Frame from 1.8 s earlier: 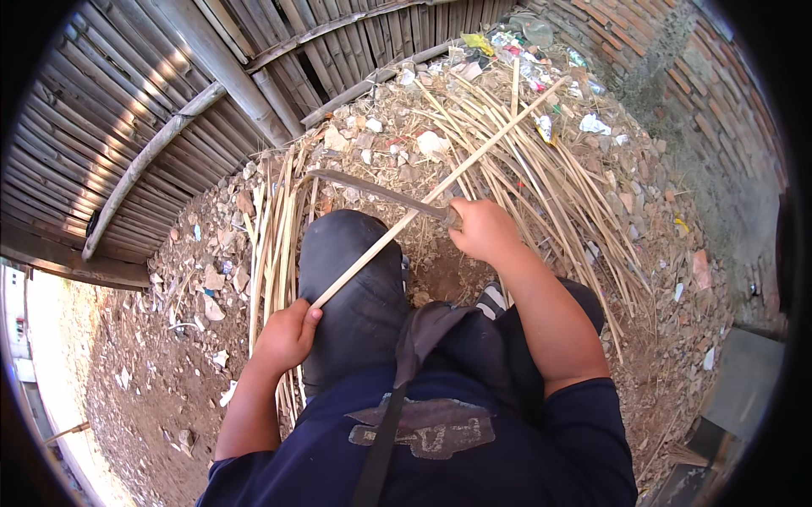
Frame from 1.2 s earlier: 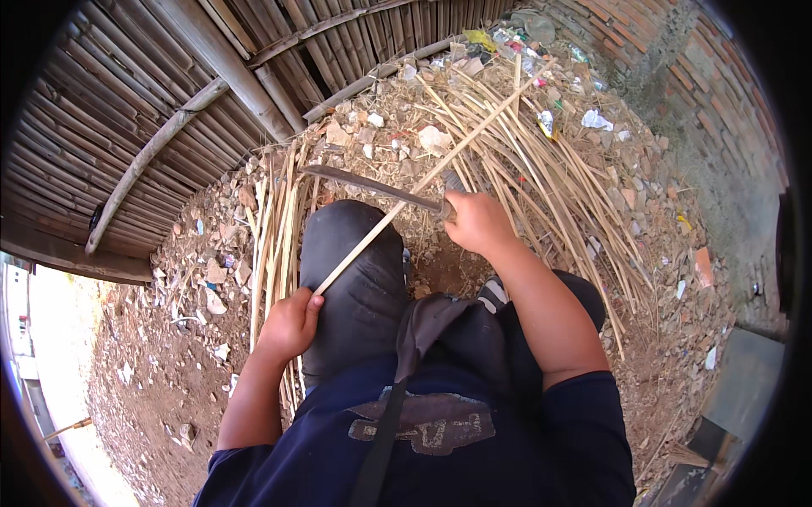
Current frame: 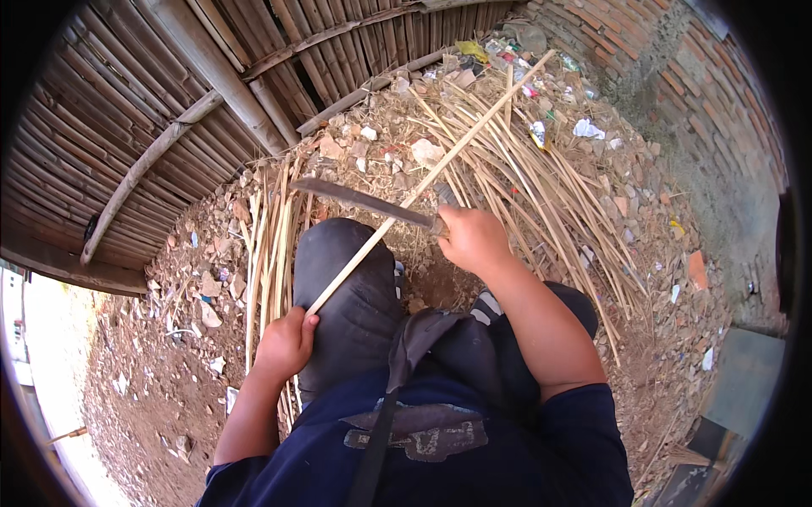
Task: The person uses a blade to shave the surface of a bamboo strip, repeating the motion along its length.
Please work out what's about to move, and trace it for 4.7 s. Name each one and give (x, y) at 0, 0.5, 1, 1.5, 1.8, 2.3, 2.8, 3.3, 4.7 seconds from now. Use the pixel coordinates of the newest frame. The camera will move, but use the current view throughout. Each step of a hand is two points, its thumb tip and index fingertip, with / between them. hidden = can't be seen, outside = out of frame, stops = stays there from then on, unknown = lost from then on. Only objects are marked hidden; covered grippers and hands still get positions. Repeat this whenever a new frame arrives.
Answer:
long bamboo strip: (396, 215) (392, 216) (397, 219) (402, 220) (393, 218) (395, 233) (398, 236) (394, 232) (388, 229)
machete: (374, 204) (369, 226) (408, 176) (452, 154) (392, 202) (400, 192) (424, 163) (385, 200) (406, 179)
right hand: (444, 236)/(447, 220) (447, 239)/(448, 225) (458, 224)/(462, 207) (484, 203)/(489, 196) (461, 231)/(467, 219) (465, 232)/(469, 219) (468, 218)/(475, 203) (449, 238)/(454, 225) (459, 226)/(463, 210)

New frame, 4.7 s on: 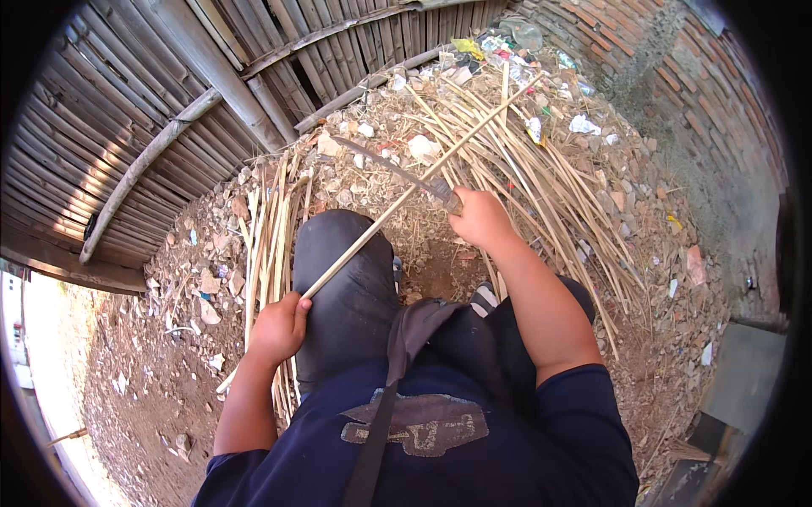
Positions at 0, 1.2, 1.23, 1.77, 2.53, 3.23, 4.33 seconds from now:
machete: (400, 171) (410, 157) (405, 160) (378, 192) (374, 196) (404, 152) (430, 146)
left hand: (305, 298)/(296, 309) (304, 300)/(293, 310) (304, 301)/(293, 311) (302, 305)/(290, 314) (290, 320)/(280, 330) (290, 313)/(278, 323) (264, 331)/(256, 341)
right hand: (453, 217)/(457, 201) (463, 208)/(465, 197) (458, 211)/(459, 200) (456, 213)/(458, 203) (457, 219)/(454, 205) (458, 207)/(463, 192) (474, 203)/(476, 194)

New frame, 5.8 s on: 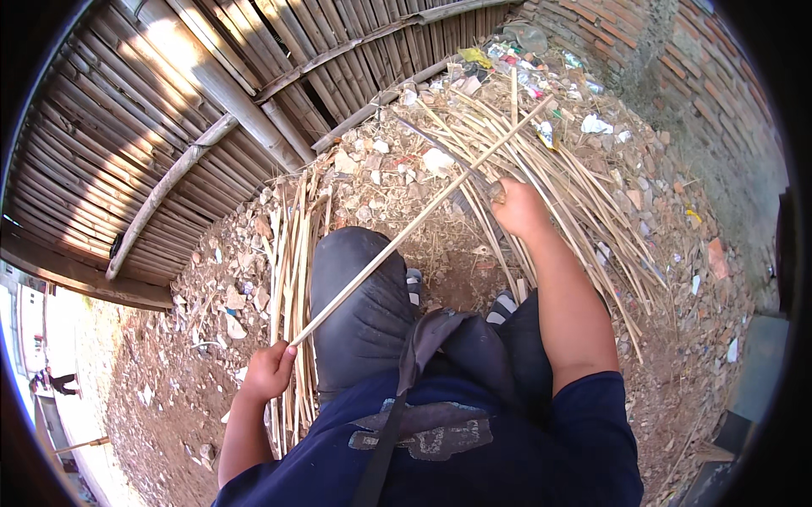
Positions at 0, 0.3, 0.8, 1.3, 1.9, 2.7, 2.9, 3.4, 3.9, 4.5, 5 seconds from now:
long bamboo strip: (393, 245) (393, 238) (390, 242) (389, 246) (390, 244) (382, 239) (381, 243) (377, 245) (378, 245) (383, 245) (376, 242)
machete: (450, 153) (411, 188) (406, 191) (437, 171) (403, 190) (449, 150) (391, 214) (405, 196) (385, 218) (449, 161) (400, 190)
left hand: (292, 347)/(284, 361) (296, 345)/(289, 360) (303, 334)/(296, 340) (301, 328)/(290, 337) (299, 330)/(288, 339) (277, 345)/(271, 352) (286, 339)/(280, 340) (313, 322)/(299, 330) (317, 323)/(304, 328) (316, 314)/(304, 321) (322, 322)/(308, 336)
right hand: (495, 207)/(495, 195) (471, 230)/(471, 218) (471, 231)/(471, 220) (485, 214)/(488, 201) (472, 225)/(473, 210) (491, 206)/(497, 194) (466, 230)/(468, 218) (466, 233)/(465, 220) (462, 237)/(460, 223) (483, 212)/(488, 202) (462, 231)/(460, 216)

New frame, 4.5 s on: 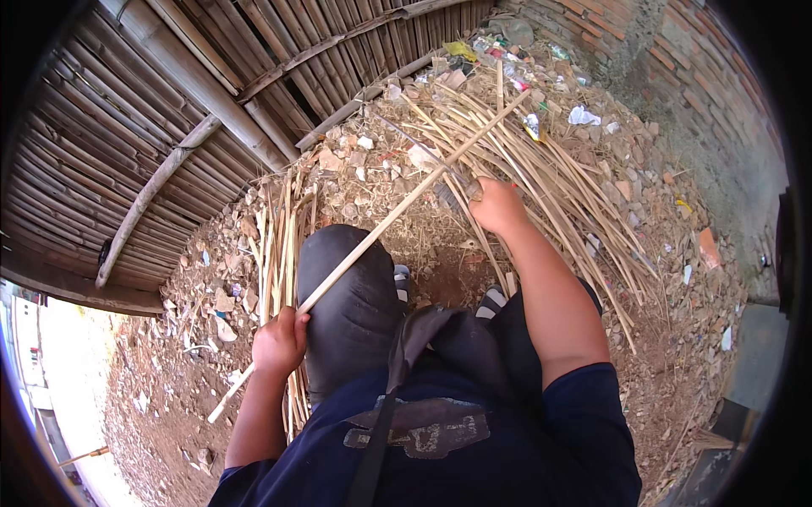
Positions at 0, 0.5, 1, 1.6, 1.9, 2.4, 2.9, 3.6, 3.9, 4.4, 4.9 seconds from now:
machete: (431, 155) (382, 186) (358, 224) (404, 177) (381, 189) (427, 169) (394, 175) (432, 154) (367, 210) (373, 205) (396, 168)
right hand: (468, 205)/(472, 194) (446, 225)/(444, 210) (437, 236)/(437, 225) (447, 223)/(447, 213) (447, 230)/(444, 214) (465, 212)/(467, 199) (453, 219)/(454, 206) (460, 207)/(464, 198) (440, 236)/(441, 222) (445, 232)/(444, 213) (452, 221)/(449, 202)

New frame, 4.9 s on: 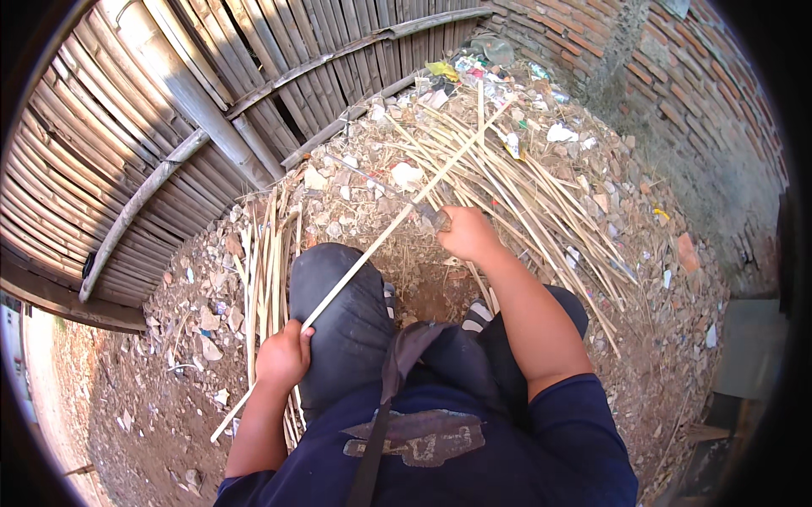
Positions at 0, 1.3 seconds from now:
machete: (387, 188) (362, 221)
right hand: (440, 239)/(438, 221) (426, 253)/(426, 237)

